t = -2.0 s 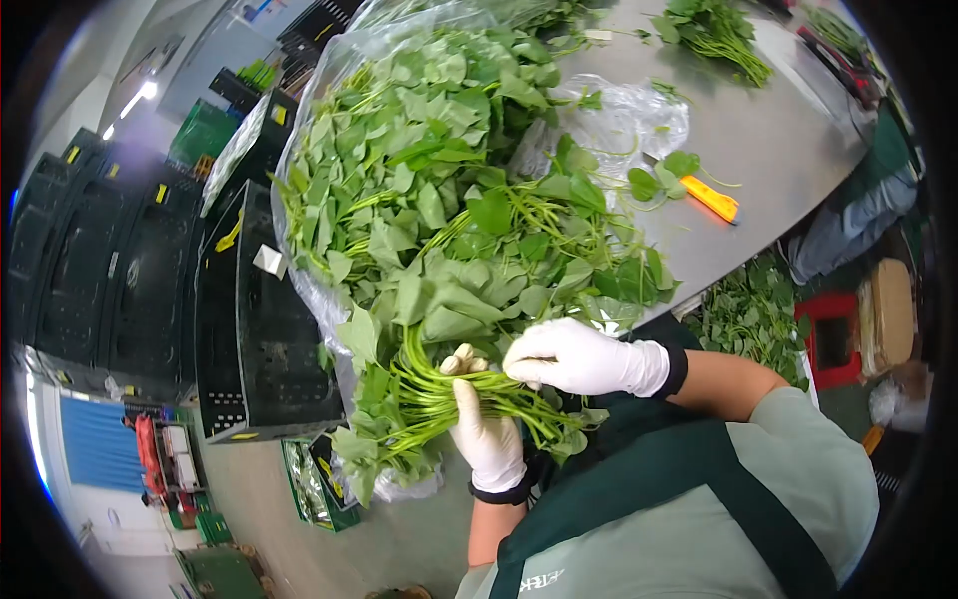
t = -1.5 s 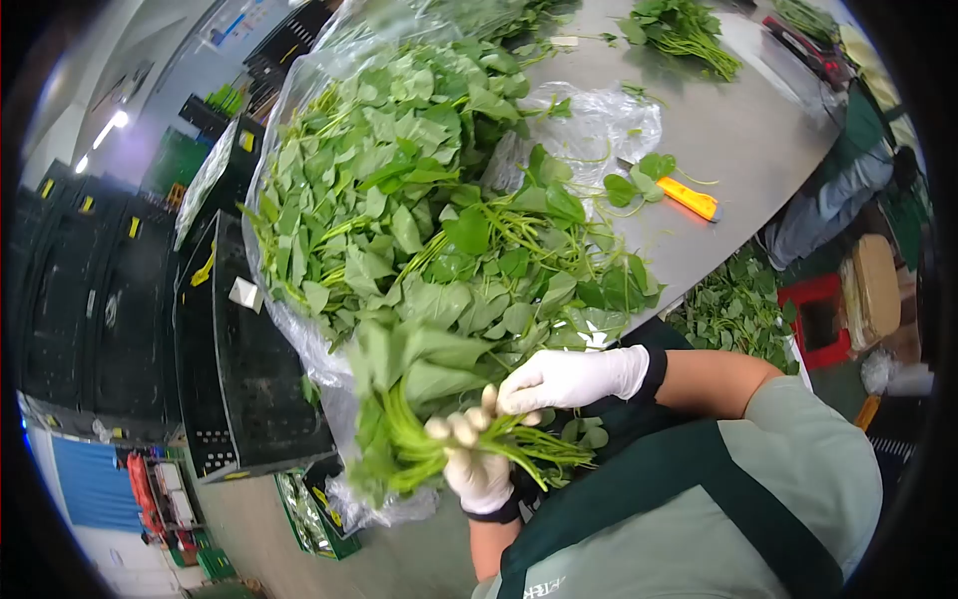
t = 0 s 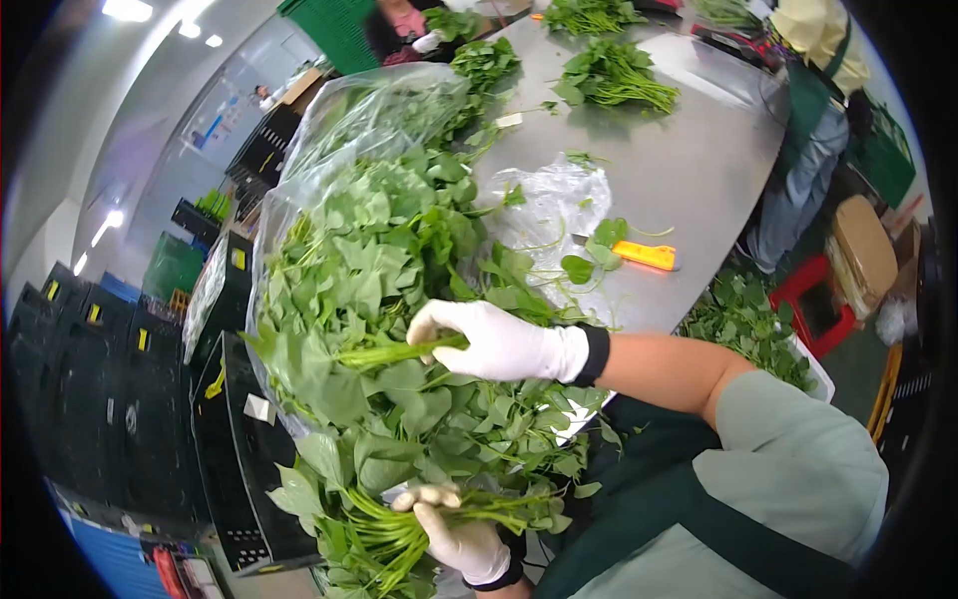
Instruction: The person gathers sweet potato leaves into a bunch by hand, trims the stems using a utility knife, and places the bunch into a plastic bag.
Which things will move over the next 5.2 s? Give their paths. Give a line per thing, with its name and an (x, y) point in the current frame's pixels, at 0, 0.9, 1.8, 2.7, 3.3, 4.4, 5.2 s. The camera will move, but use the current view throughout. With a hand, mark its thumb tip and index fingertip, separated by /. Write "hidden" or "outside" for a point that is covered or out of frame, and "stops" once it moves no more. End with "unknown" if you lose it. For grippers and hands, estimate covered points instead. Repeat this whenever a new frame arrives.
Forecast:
bunch of sweet potato leaves: (401, 517) (417, 476) (406, 487) (424, 492) (424, 483) (389, 532) (386, 531)
left hand: (416, 503)/(414, 490) (433, 454)/(422, 432) (418, 468)/(403, 446) (429, 468)/(420, 456) (422, 472)/(433, 457) (392, 518)/(396, 505) (394, 521)/(404, 512)
right hand: (438, 354)/(420, 337) (439, 429)/(438, 407) (478, 428)/(468, 406) (479, 440)/(479, 434) (477, 454)/(487, 437) (516, 352)/(520, 328) (412, 351)/(379, 332)

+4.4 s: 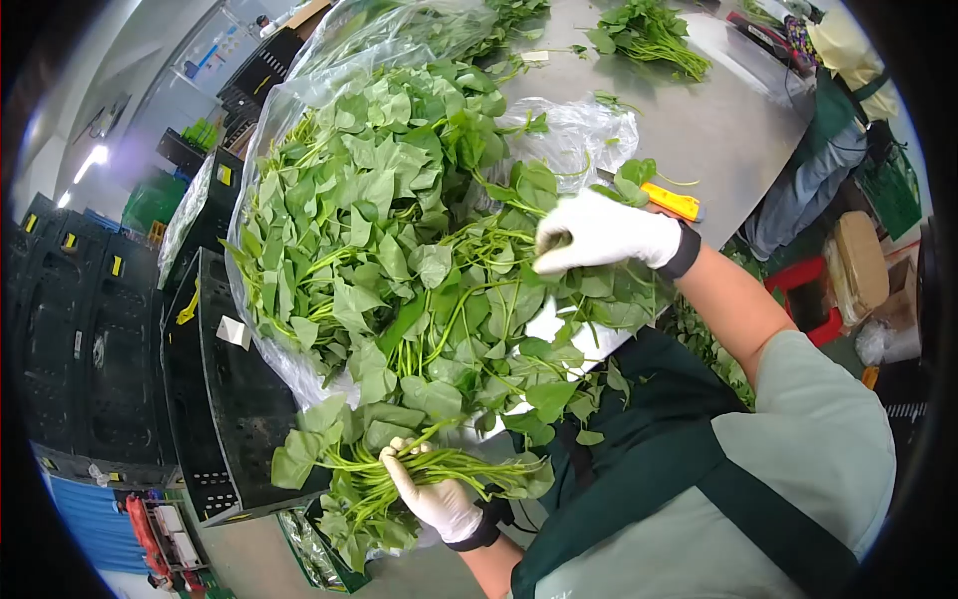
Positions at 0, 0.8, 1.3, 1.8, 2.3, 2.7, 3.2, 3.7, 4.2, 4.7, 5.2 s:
bunch of sweet potato leaves: (382, 476) (375, 475) (373, 456) (374, 447) (405, 456) (406, 458) (426, 457) (420, 457) (425, 447) (427, 342) (444, 331)
left hand: (385, 460)/(390, 444) (386, 463)/(397, 453) (384, 445)/(396, 436) (399, 438)/(411, 427) (427, 436)/(442, 428) (430, 442)/(444, 432) (447, 443)/(461, 431) (440, 446)/(455, 436) (454, 423)/(470, 412) (446, 299)/(448, 273) (475, 291)/(471, 265)
right hand: (546, 271)/(550, 247) (439, 249)/(402, 223) (396, 186)/(370, 130) (637, 390)/(605, 269) (527, 172)/(519, 152) (529, 201)/(533, 188) (531, 208)/(528, 197) (561, 147)/(543, 111) (543, 196)/(532, 210) (530, 267)/(517, 272) (527, 255)/(518, 249)

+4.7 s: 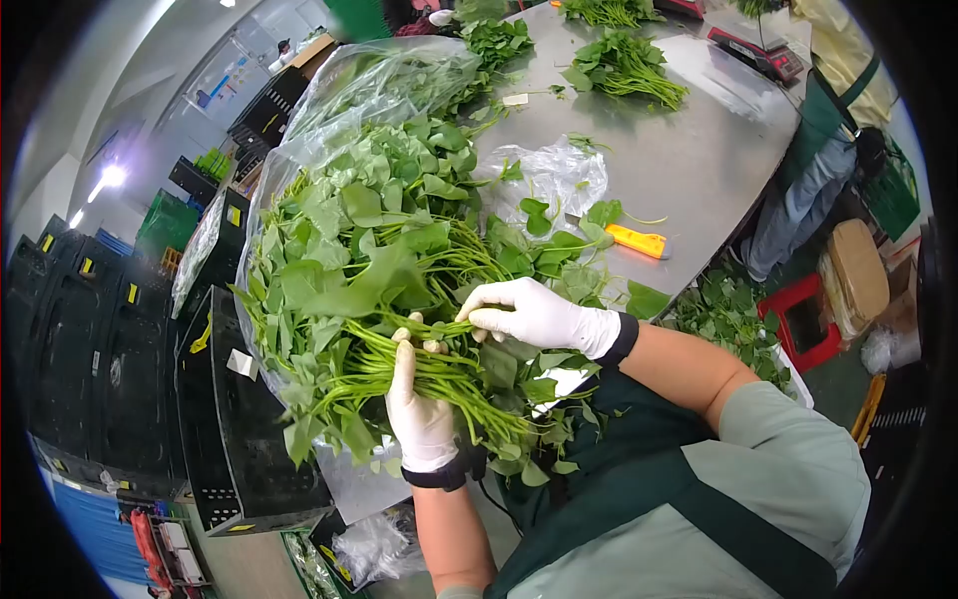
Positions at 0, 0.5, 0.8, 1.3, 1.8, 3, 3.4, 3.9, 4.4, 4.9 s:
bunch of sweet potato leaves: (386, 382) (398, 374) (398, 375) (399, 379) (399, 379) (409, 403) (423, 405) (418, 402) (413, 403) (404, 415)
left hand: (401, 348)/(405, 326) (423, 342)/(423, 319) (421, 344)/(420, 319) (413, 350)/(413, 325) (409, 353)/(407, 322) (424, 375)/(417, 349) (445, 380)/(441, 353) (426, 383)/(430, 361) (411, 390)/(410, 370) (400, 398)/(417, 398)
right hand: (474, 320)/(465, 324) (471, 309)/(465, 304) (474, 319)/(455, 312) (475, 290)/(468, 289) (475, 333)/(454, 293) (500, 303)/(475, 297) (486, 319)/(463, 310) (484, 362)/(468, 351) (496, 364)/(492, 351) (492, 388)/(499, 381)

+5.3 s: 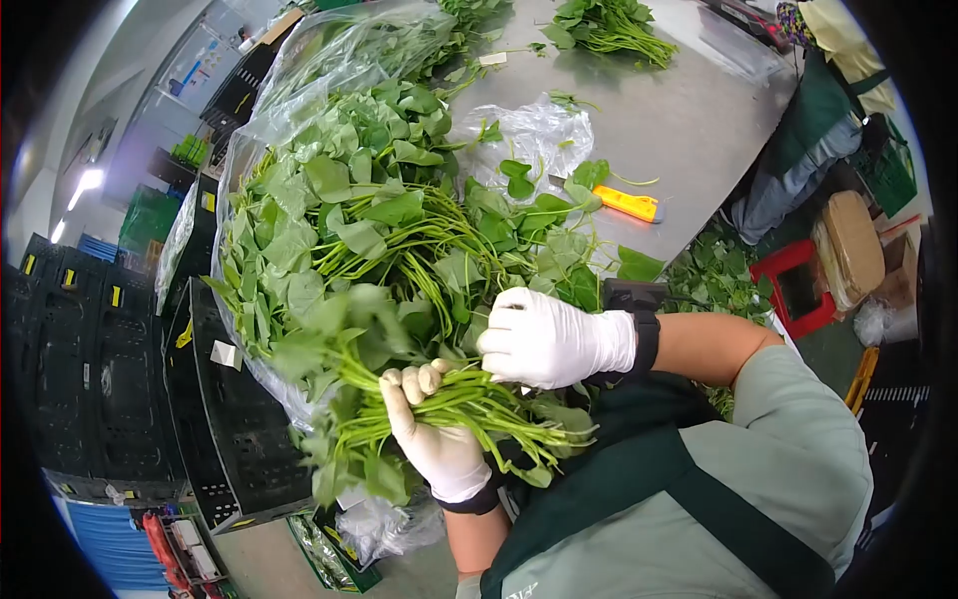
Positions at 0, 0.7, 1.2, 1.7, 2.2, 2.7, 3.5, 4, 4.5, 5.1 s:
bunch of sweet potato leaves: (389, 401) (315, 428) (406, 320) (412, 296) (483, 261) (746, 278) (814, 359) (722, 241) (646, 245) (716, 188)
yellow utility knife: (620, 202) (620, 202) (620, 202) (620, 202) (610, 202) (702, 290) (727, 393) (751, 305) (677, 175) (626, 193)
left hand: (380, 386)/(397, 388) (283, 432)/(301, 430) (408, 325)/(426, 294) (496, 368)/(503, 294) (466, 317)/(461, 276) (683, 259)/(677, 251) (763, 326)/(764, 320) (636, 194)/(648, 200) (582, 263)/(568, 227) (625, 297)/(607, 308)
right hand: (505, 372)/(506, 364) (608, 255)/(604, 237) (481, 367)/(441, 299) (495, 356)/(473, 331) (621, 215)/(623, 200) (714, 300)/(718, 277) (725, 398)/(725, 402) (752, 313)/(752, 308) (691, 191)/(695, 177) (712, 178)/(711, 156)

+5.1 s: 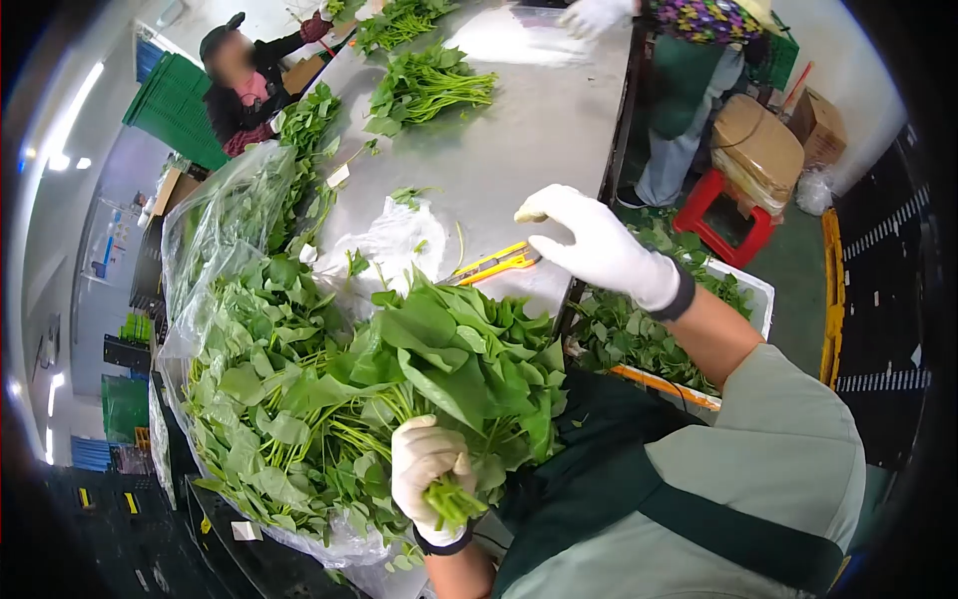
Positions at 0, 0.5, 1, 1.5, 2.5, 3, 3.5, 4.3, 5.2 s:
bunch of sweet potato leaves: (442, 389) (468, 338) (422, 231) (410, 84) (429, 122) stops
small bunch of sweet potato leaves: hidden hidden hidden hidden (328, 427) (311, 496) (379, 514) (388, 507) (324, 507)
left hand: (465, 440)/(451, 458) (503, 369)/(504, 337) (488, 229)/(490, 212) (417, 343)/(389, 285) (464, 514)/(446, 504) (430, 528)/(417, 523) (392, 500)/(383, 491) (401, 492)/(393, 488) (336, 513)/(366, 509)
right hand: (537, 246)/(528, 222) (530, 377)/(502, 339) (519, 232)/(520, 222) (460, 89)/(465, 80) (369, 399)/(379, 388) (364, 454)/(355, 445) (405, 479)/(397, 470) (354, 418)/(359, 419) (387, 449)/(384, 442)

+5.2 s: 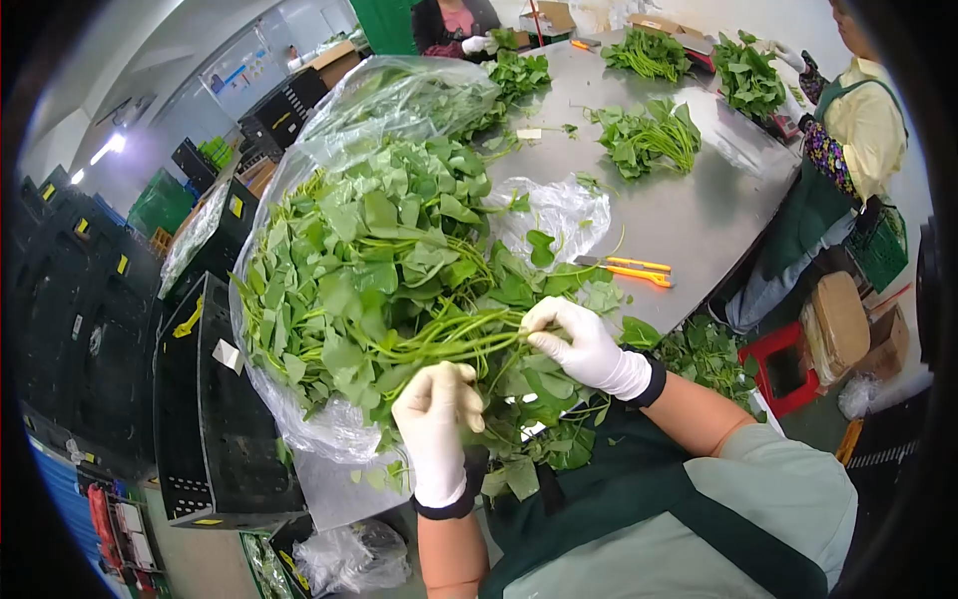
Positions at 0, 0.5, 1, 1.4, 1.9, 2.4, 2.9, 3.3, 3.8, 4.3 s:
small bunch of sweet potato leaves: (427, 352) (427, 397) (482, 411) (455, 433) (416, 444) (424, 453) (420, 435) (451, 409) (430, 420) (416, 431)
left hand: (446, 360)/(472, 376) (473, 394)/(488, 397) (531, 408)/(545, 405) (507, 422)/(524, 423) (466, 443)/(471, 437) (480, 452)/(478, 437) (447, 428)/(459, 428) (482, 406)/(497, 407) (468, 427)/(472, 405) (434, 407)/(461, 439)
right hand: (531, 332)/(533, 325) (518, 405)/(523, 396) (651, 391)/(651, 379) (697, 355)/(699, 356) (497, 305)/(496, 301) (524, 391)/(503, 380) (582, 378)/(583, 370) (606, 391)/(593, 368) (522, 409)/(528, 399) (546, 408)/(552, 400)

